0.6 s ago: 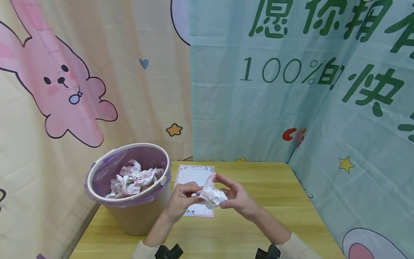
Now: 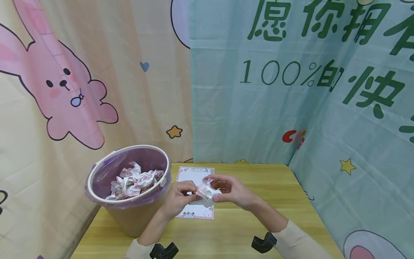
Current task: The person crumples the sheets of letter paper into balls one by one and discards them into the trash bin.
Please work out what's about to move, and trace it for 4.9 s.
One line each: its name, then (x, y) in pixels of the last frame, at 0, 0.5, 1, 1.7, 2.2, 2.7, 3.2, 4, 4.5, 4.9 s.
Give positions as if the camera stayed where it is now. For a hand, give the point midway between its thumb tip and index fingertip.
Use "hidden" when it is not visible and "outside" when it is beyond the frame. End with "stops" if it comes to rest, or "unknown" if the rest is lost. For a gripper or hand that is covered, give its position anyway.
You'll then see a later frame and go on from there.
pink-bordered letter paper: (206, 191) (205, 197) (201, 187) (206, 183) (204, 192) (211, 191) (213, 193) (208, 193) (208, 194) (209, 199)
left hand: (200, 197) (201, 196) (193, 185) (202, 190) (199, 198) (205, 194) (207, 194) (206, 190) (206, 195) (205, 201)
right hand: (206, 190) (207, 200) (209, 188) (215, 181) (209, 196) (215, 192) (213, 191) (210, 194) (208, 197) (210, 201)

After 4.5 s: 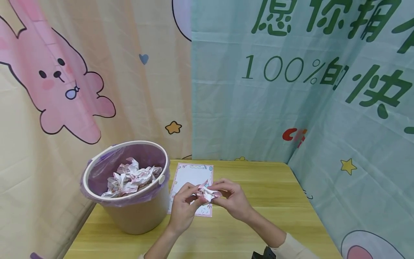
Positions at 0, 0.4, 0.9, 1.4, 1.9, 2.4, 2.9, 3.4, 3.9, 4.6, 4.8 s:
pink-bordered letter paper: (207, 194) (208, 198) (209, 197) (209, 197) (207, 193) (209, 193) (205, 198) (208, 201) (208, 204) stops
right hand: (207, 196) (209, 200) (208, 198) (208, 199) (213, 197) (214, 199) (209, 199) (209, 200) (207, 204) stops

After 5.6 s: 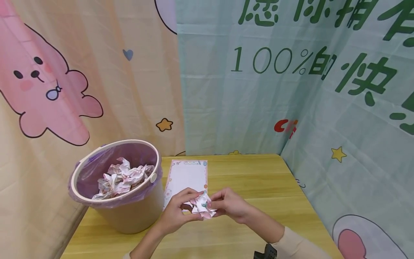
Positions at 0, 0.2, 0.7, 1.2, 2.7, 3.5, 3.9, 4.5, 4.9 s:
pink-bordered letter paper: (201, 205) (201, 203) (203, 200) (205, 204) (200, 196) (199, 190) (200, 191) (202, 191) (205, 184)
left hand: (202, 207) (199, 201) (198, 200) (201, 204) (195, 194) (194, 191) (196, 193) (197, 193) (201, 186)
right hand: (203, 208) (201, 203) (202, 205) (203, 210) (196, 197) (202, 192) (202, 195) (201, 194) (205, 185)

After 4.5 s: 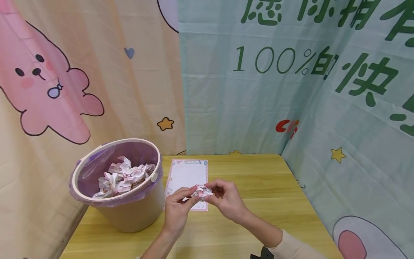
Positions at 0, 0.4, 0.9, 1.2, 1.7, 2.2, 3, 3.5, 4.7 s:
pink-bordered letter paper: (202, 192) (206, 184) (211, 163) (201, 151) (161, 141) (137, 144) (137, 161) stops
left hand: (198, 193) (201, 186) (185, 171) (136, 168) (75, 186) (76, 188) (75, 188) (86, 166) (165, 156)
right hand: (202, 194) (206, 186) (212, 164) (203, 152) (162, 142) (136, 142) (140, 147) (165, 139) (199, 140)

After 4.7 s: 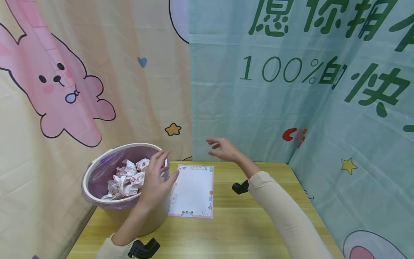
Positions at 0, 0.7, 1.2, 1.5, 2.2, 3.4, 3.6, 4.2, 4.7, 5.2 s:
pink-bordered letter paper: (192, 191) (192, 191) (192, 191) (192, 191) (193, 190) (199, 193) (199, 194) (204, 195) (211, 188) (213, 182)
left hand: (172, 161) (184, 174) (188, 187) (186, 194) (184, 208) (189, 212) (187, 211) (188, 213) (191, 207) (190, 205)
right hand: (205, 146) (211, 155) (209, 163) (209, 170) (209, 187) (209, 197) (211, 193) (222, 177) (223, 172) (231, 167)

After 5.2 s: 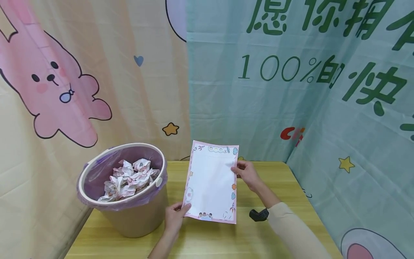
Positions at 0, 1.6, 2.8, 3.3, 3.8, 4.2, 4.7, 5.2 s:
pink-bordered letter paper: (212, 182) (205, 193) (202, 186) (203, 190) (197, 191) (198, 195) stops
left hand: (189, 206) (194, 187) (202, 189) (199, 193) (190, 193) (191, 199) (192, 200) (189, 192)

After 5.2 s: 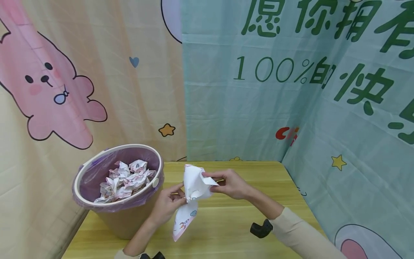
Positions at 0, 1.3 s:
left hand: (186, 192) (196, 198)
right hand: (204, 183) (194, 197)

